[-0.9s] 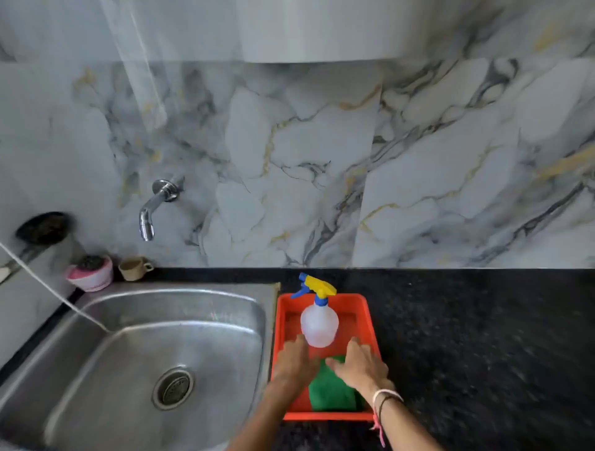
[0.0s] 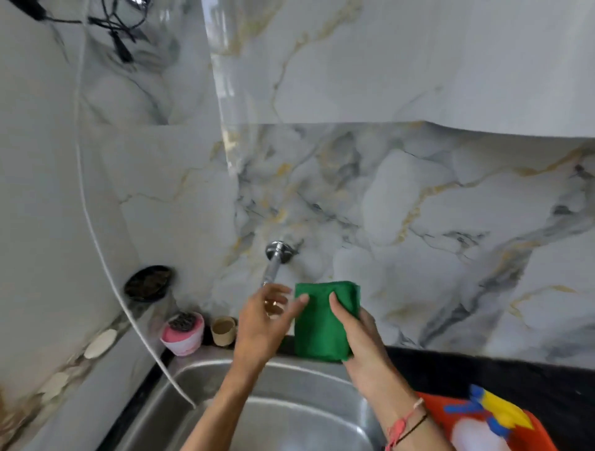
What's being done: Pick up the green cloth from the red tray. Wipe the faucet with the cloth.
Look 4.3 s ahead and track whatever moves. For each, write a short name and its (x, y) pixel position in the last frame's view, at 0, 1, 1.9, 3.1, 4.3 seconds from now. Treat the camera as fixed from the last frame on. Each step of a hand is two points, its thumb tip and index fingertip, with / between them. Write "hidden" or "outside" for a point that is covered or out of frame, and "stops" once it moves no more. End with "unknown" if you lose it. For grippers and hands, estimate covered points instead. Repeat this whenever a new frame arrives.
green cloth: (325, 321) (259, 271) (252, 275) (270, 283) (285, 360)
left hand: (311, 297)/(292, 294) (254, 217)/(251, 192) (254, 217)/(251, 191) (254, 217)/(251, 191) (261, 244)/(254, 227)
right hand: (327, 297)/(321, 299) (266, 273)/(258, 267) (255, 259)/(261, 252) (276, 260)/(250, 265) (269, 382)/(276, 342)

